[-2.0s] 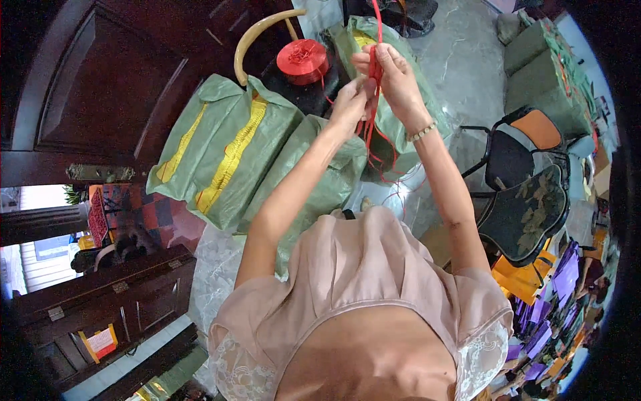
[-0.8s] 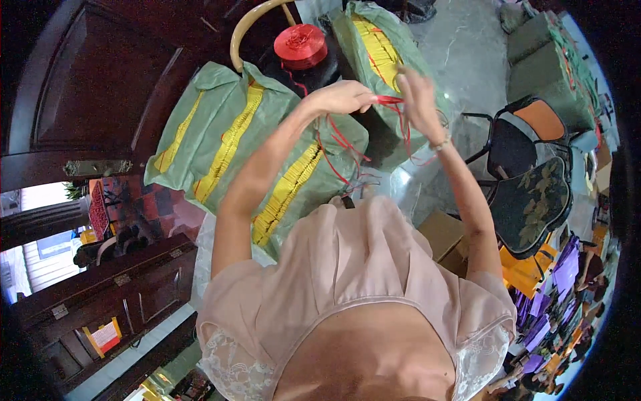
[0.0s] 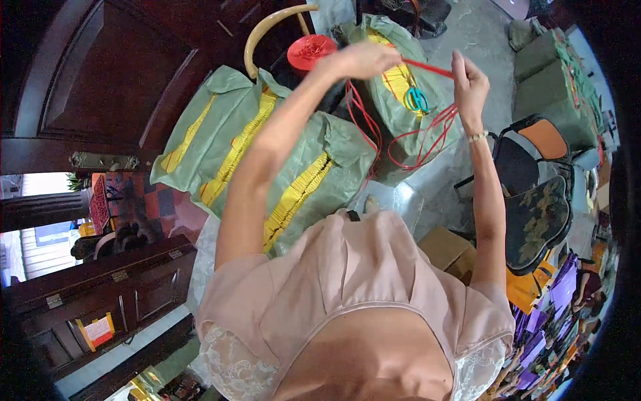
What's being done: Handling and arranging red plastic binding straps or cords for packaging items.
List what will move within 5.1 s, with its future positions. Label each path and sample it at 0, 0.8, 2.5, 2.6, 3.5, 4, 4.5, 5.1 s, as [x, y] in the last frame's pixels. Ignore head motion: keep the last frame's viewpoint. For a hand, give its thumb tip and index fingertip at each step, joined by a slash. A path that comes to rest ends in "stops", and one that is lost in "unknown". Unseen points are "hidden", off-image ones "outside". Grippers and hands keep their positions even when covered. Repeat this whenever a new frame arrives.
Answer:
bundle of red plastic straps: [421, 66] [434, 111] [394, 132] [394, 134] [348, 82] [365, 158] [357, 111] [312, 107]
left hand: [401, 64]/[392, 65] [355, 94]/[339, 103] [272, 71]/[282, 71] [271, 71]/[281, 71] [354, 89]/[359, 95] [369, 91]/[375, 95] [326, 53]/[339, 64] [208, 118]/[212, 121]
right hand: [454, 56]/[454, 73] [496, 127]/[498, 133] [472, 177]/[472, 185] [471, 179]/[472, 187] [372, 66]/[367, 66] [361, 66]/[354, 68] [358, 77]/[345, 94] [368, 106]/[368, 115]

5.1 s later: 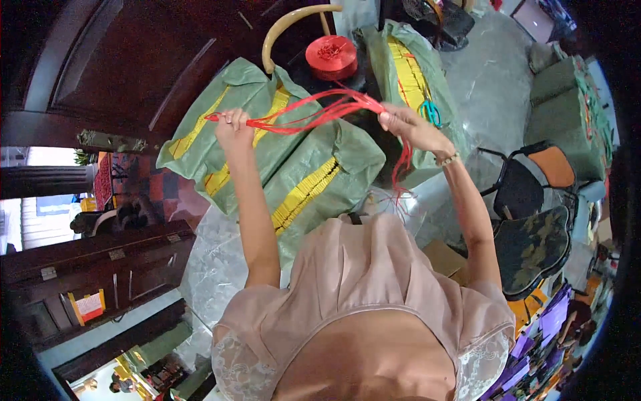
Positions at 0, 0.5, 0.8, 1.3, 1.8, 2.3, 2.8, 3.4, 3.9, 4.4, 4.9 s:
bundle of red plastic straps: [325, 112] [257, 54] [299, 105] [325, 168] [314, 159] [256, 166] [271, 184] [272, 113] [285, 182] [322, 135] [315, 148]
left hand: [220, 111]/[223, 114] [139, 143]/[141, 152] [129, 210]/[133, 220] [240, 170]/[223, 160] [261, 198]/[262, 187] [207, 212]/[185, 192] [268, 127]/[275, 137] [168, 173]/[176, 152] [249, 160]/[235, 132] [283, 153]/[280, 164] [321, 152]/[320, 115]
right hand: [382, 118]/[381, 126] [317, 12]/[320, 16] [415, 72]/[428, 77] [363, 134]/[376, 137] [394, 125]/[404, 134] [332, 138]/[344, 142] [293, 113]/[308, 121] [369, 94]/[381, 106] [376, 117]/[383, 121] [399, 122]/[403, 130] [373, 127]/[382, 126]

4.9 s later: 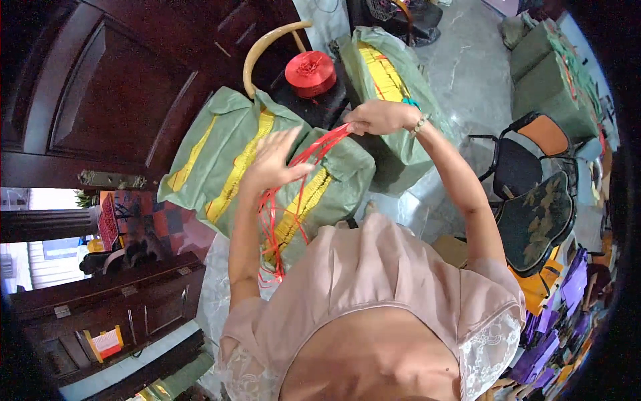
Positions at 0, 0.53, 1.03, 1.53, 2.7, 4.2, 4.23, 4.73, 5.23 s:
bundle of red plastic straps: [301, 160] [257, 213] [262, 205] [261, 202] [326, 113] [300, 146] [298, 145] [242, 197] [249, 200]
left hand: [307, 163]/[300, 128] [318, 122]/[329, 132] [322, 110]/[325, 107] [323, 106]/[324, 105] [164, 233]/[166, 232] [292, 158]/[289, 149] [280, 161]/[277, 155] [311, 158]/[303, 132] [293, 174]/[293, 174]
right hand: [352, 130]/[360, 128] [350, 86]/[348, 94] [331, 87]/[323, 90] [329, 97]/[321, 101] [395, 82]/[407, 97] [334, 142]/[339, 142] [345, 138]/[351, 139] [336, 144]/[343, 139] [362, 140]/[367, 140]

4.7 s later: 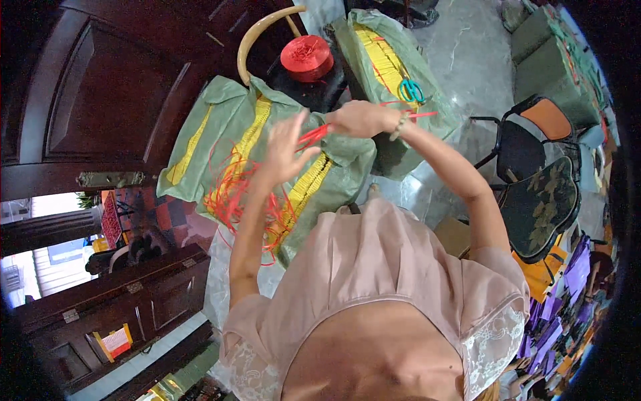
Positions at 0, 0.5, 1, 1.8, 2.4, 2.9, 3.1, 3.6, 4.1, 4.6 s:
bundle of red plastic straps: [240, 188] [247, 191] [255, 183] [243, 201] [244, 199] [256, 190] [256, 189] [306, 164] [283, 122] [301, 170]
left hand: [309, 145]/[300, 118] [292, 162]/[292, 162] [248, 159]/[252, 159] [305, 148]/[291, 128] [327, 133]/[330, 138] [318, 102]/[328, 108] [329, 100]/[330, 101] [223, 63]/[242, 72] [129, 233]/[136, 239] [198, 200]/[189, 208]
right hand: [335, 129]/[342, 124] [362, 125]/[367, 124] [288, 80]/[293, 76] [316, 132]/[328, 125] [329, 127]/[336, 122] [337, 77]/[333, 86] [335, 75]/[326, 83] [301, 77]/[281, 107] [391, 64]/[403, 75] [335, 108]/[350, 111]

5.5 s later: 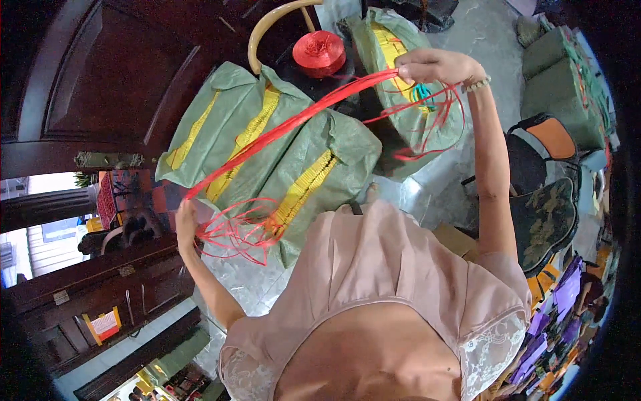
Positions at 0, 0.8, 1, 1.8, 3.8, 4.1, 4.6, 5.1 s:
bundle of red plastic straps: [280, 130] [291, 153] [252, 131] [279, 159] [247, 161] [264, 131] [255, 93] [285, 88]
left hand: [192, 202]/[195, 205] [275, 168]/[275, 172] [238, 155]/[241, 162] [266, 170]/[253, 154] [283, 46]/[296, 55] [99, 151]/[103, 157] [93, 218]/[99, 224] [154, 271]/[158, 279]
right hand: [399, 75]/[410, 85] [356, 128]/[363, 127] [313, 80]/[317, 77] [342, 120]/[348, 117] [322, 64]/[299, 71] [318, 120]/[340, 135] outside/[229, 6] [411, 11]/[409, 24]

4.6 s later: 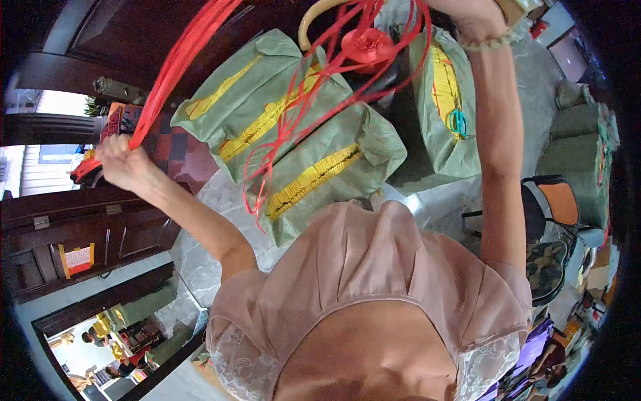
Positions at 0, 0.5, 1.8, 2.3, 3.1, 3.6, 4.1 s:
bundle of red plastic straps: [320, 65] [335, 71] [321, 108] [339, 124] [281, 172] [292, 157] [312, 148]
left hand: [96, 152]/[101, 159] [142, 221]/[144, 230] [211, 191]/[209, 189] [332, 138]/[331, 131] [360, 143]/[356, 118] [369, 129]/[369, 127] [375, 100]/[373, 88]
right hand: outside [487, 44]/[479, 54] [413, 71]/[423, 81] [348, 129]/[355, 128] [358, 137]/[359, 129] [377, 122]/[382, 119] [381, 84]/[372, 81]

